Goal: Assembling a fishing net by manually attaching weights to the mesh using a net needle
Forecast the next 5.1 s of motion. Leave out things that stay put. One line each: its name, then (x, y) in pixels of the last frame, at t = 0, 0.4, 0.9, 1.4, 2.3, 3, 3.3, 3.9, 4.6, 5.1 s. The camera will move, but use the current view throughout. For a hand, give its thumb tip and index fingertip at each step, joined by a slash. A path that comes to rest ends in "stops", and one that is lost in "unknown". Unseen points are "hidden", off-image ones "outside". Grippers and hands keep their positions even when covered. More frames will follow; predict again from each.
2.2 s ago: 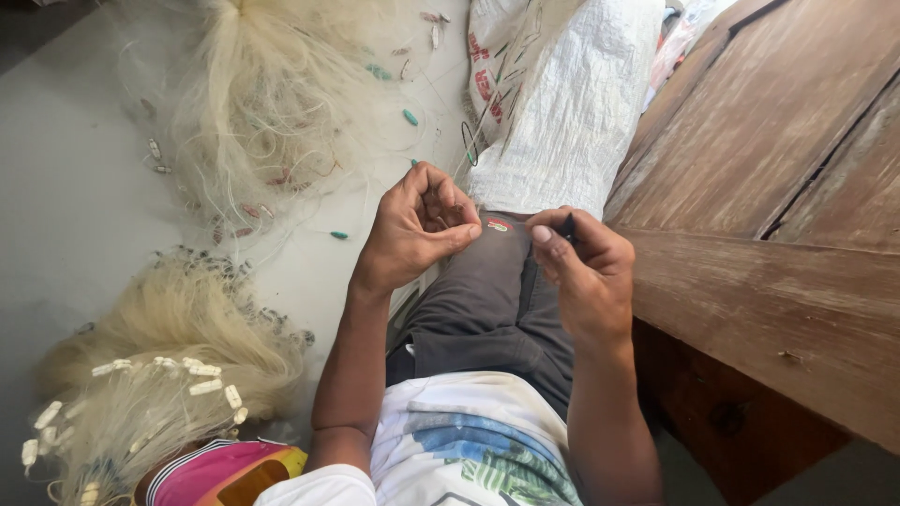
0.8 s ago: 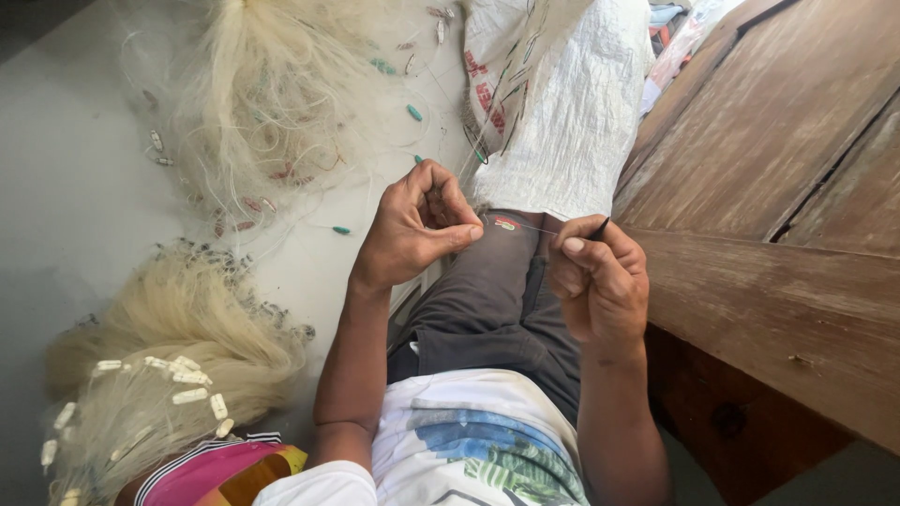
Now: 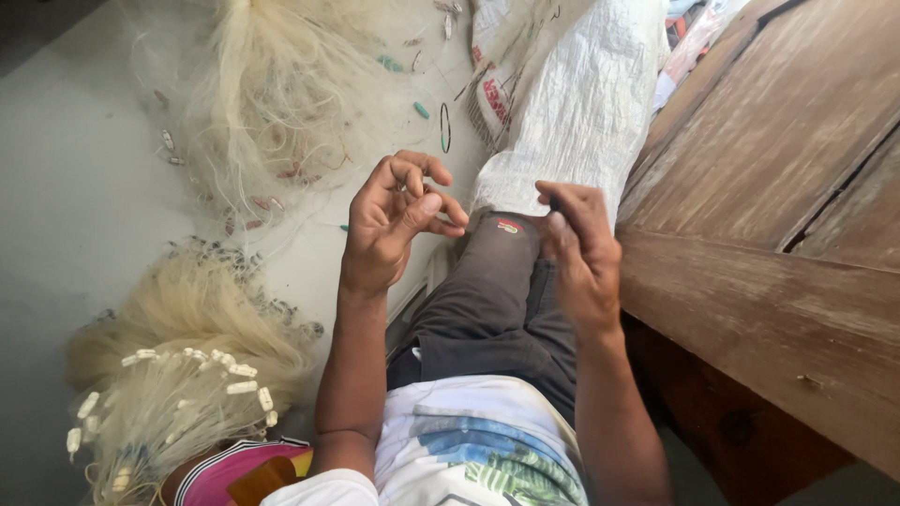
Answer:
black net needle: (557, 208) (515, 163) (501, 191) (471, 228) (494, 222) (497, 239) (582, 288) (518, 253) (501, 282) (487, 323)
fishing net section with black rings: (512, 90) (500, 82) (504, 89) (510, 85) (527, 64) (512, 69) (506, 68) (505, 69) (490, 88) (499, 124)
left hand: (432, 194)/(418, 199) (438, 205)/(424, 206) (451, 220)/(435, 216) (453, 230)/(447, 222) (455, 221)/(435, 219) (452, 215)/(433, 215) (434, 207)/(424, 208) (432, 203)/(421, 204) (432, 215)/(424, 210) (443, 252)/(433, 250)
right hand: (553, 216)/(540, 182) (516, 162)/(493, 168) (501, 181)/(490, 205) (463, 272)/(440, 278) (498, 224)/(488, 204) (512, 267)/(504, 245) (592, 300)/(583, 280) (495, 233)/(490, 227) (483, 260)/(475, 254) (473, 295)/(461, 298)

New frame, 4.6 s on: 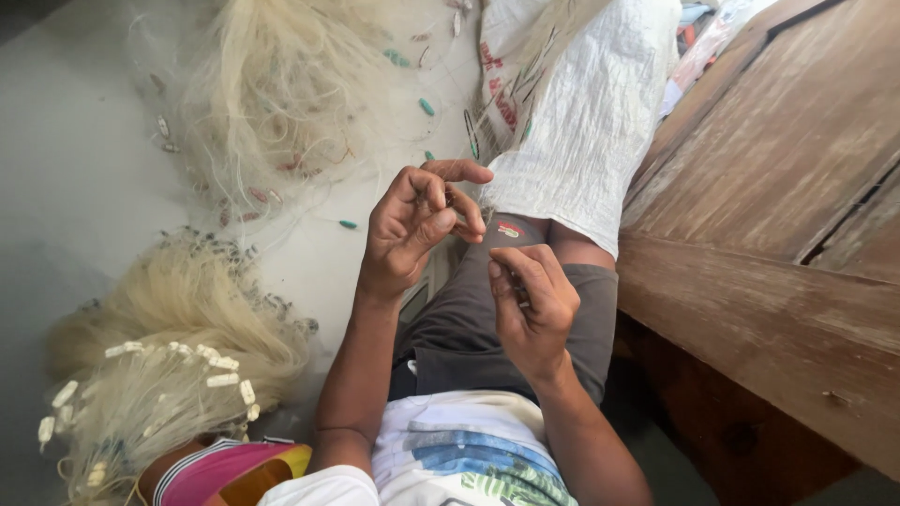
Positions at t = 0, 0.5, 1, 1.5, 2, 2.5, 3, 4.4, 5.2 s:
black net needle: (516, 285) (499, 328) (492, 335) (530, 328) (554, 308) (536, 347) (470, 331) (532, 207) (566, 226)
fishing net section with black rings: (516, 84) (521, 123) (519, 129) (508, 124) (521, 100) (552, 98) (587, 92) (551, 48) (579, 44)
left hand: (450, 213)/(441, 209) (458, 252)/(447, 250) (462, 262)/(453, 260) (460, 244)/(441, 244) (461, 220)/(427, 222) (480, 237)/(441, 241) (506, 251)/(462, 254) (484, 208)/(435, 206) (507, 211)/(460, 203)
right hand: (499, 262)/(490, 256) (485, 298)/(472, 301) (479, 306)/(463, 310) (507, 306)/(496, 313) (525, 291)/(518, 297) (506, 326)/(497, 328) (466, 301)/(458, 292) (524, 210)/(520, 191) (573, 224)/(592, 193)

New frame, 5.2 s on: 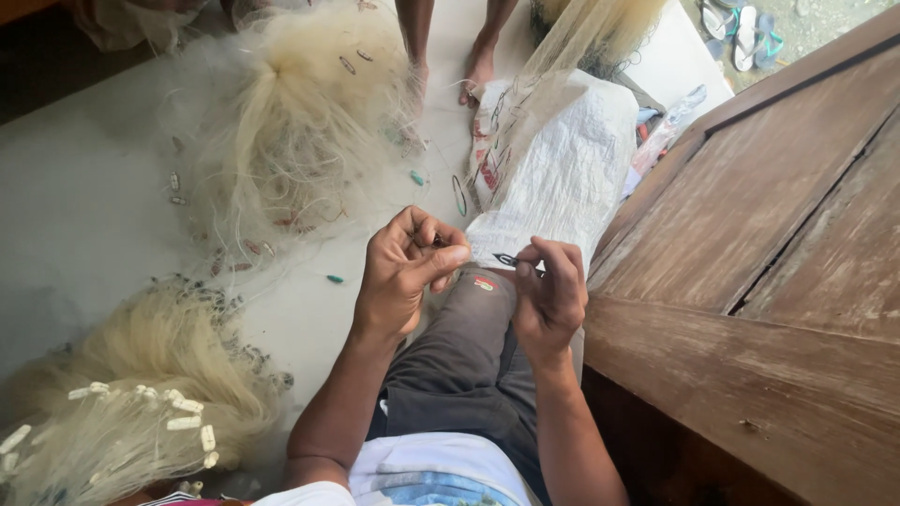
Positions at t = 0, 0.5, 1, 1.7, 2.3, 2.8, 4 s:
black net needle: (515, 261) (494, 254) (484, 253) (505, 258) (487, 244) (484, 244) (512, 269)
left hand: (467, 248)/(429, 241) (473, 252)/(436, 245) (477, 258)/(447, 249) (466, 241)/(433, 235) (474, 245)/(438, 238) (475, 250)/(441, 242) (456, 252)/(449, 252)
right hand: (521, 261)/(534, 235) (505, 257)/(527, 225) (477, 254)/(473, 234) (505, 258)/(499, 246) (491, 245)/(487, 234) (497, 249)/(509, 234) (501, 265)/(497, 256)

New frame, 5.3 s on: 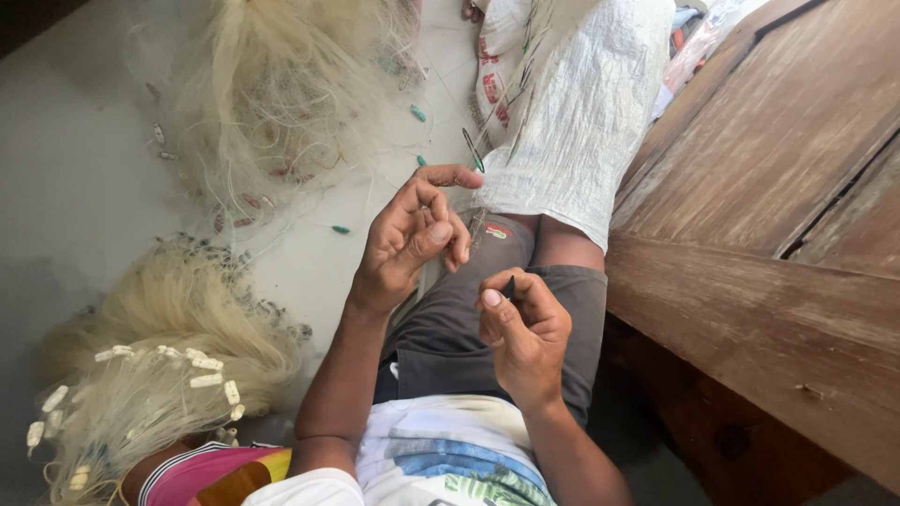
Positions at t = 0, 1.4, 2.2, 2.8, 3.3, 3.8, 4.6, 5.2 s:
black net needle: (509, 288) (523, 250) (486, 250) (415, 226) (517, 213) (552, 215) (539, 192) (528, 191)
fishing net section with black rings: (516, 91) (526, 117) (522, 103) (549, 52) (519, 67) (512, 72) (494, 84) (494, 81)
left hand: (444, 222)/(441, 221) (452, 243)/(448, 243) (459, 238)/(448, 231) (481, 241)/(466, 199) (472, 214)/(438, 217) (463, 211)/(435, 215) (456, 216)/(430, 218) (449, 207)/(421, 217)
right hand: (491, 292)/(487, 293) (520, 243)/(498, 236) (479, 250)/(477, 233) (411, 253)/(396, 218) (520, 207)/(510, 206) (564, 215)/(546, 193) (505, 194)/(504, 177) (508, 193)/(498, 191)

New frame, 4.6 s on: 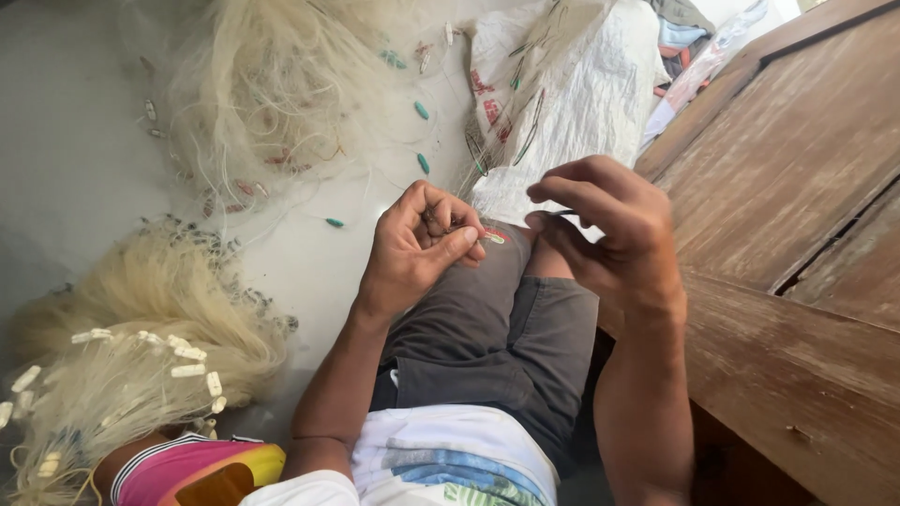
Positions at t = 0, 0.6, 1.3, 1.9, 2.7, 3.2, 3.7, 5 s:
black net needle: (560, 214) (544, 209) (545, 198) (545, 190) (552, 198) (567, 223) (585, 227) (555, 282)
fishing net section with black rings: (520, 98) (521, 95) (513, 95) (504, 101) (507, 103) (513, 116) (537, 103) (561, 98)
left hand: (470, 228)/(443, 228) (463, 219)/(435, 226) (462, 221)/(435, 226) (461, 225)/(430, 229) (472, 237)/(441, 234) (475, 249)/(448, 247) (483, 237)/(460, 236) (500, 227)/(481, 224)
right hand: (524, 212)/(526, 196) (523, 208)/(514, 206) (522, 197)/(517, 198) (518, 185)/(516, 187) (519, 186)/(518, 194) (525, 204)/(522, 219) (549, 231)/(550, 239) (554, 295)/(561, 250)

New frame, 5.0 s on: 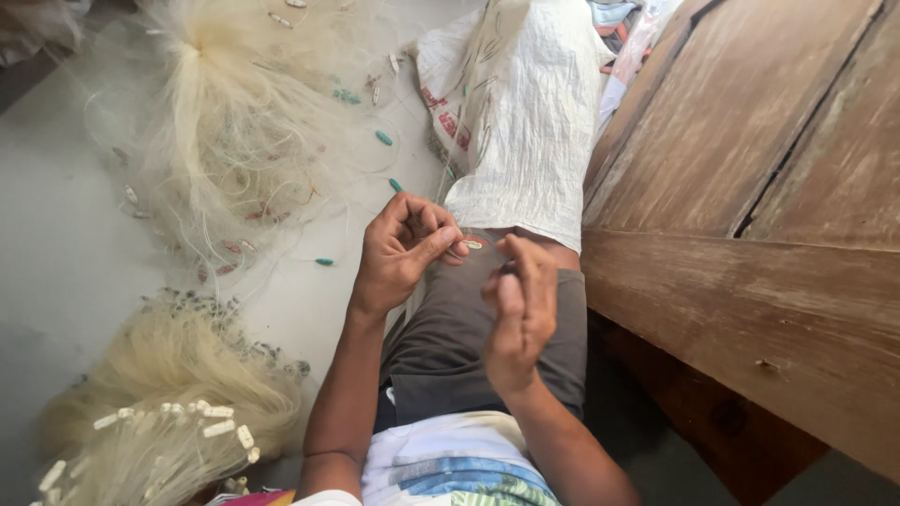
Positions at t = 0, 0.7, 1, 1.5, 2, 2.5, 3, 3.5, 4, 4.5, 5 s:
black net needle: (508, 268) (475, 233) (473, 234) (457, 239) (522, 261) (565, 240) (472, 227) (460, 241) (450, 253) (534, 256) (501, 248)
fishing net section with black rings: (475, 98) (472, 101) (467, 100) (472, 102) (469, 103) stops
right hand: (508, 280)/(507, 237) (487, 238)/(474, 217) (486, 238)/(476, 221) (456, 239)/(457, 220) (514, 271)/(511, 254) (567, 252)/(581, 249) (483, 224)/(465, 222) (471, 229)/(453, 230) (450, 256)/(447, 239) (538, 262)/(540, 248) (477, 246)/(476, 233)

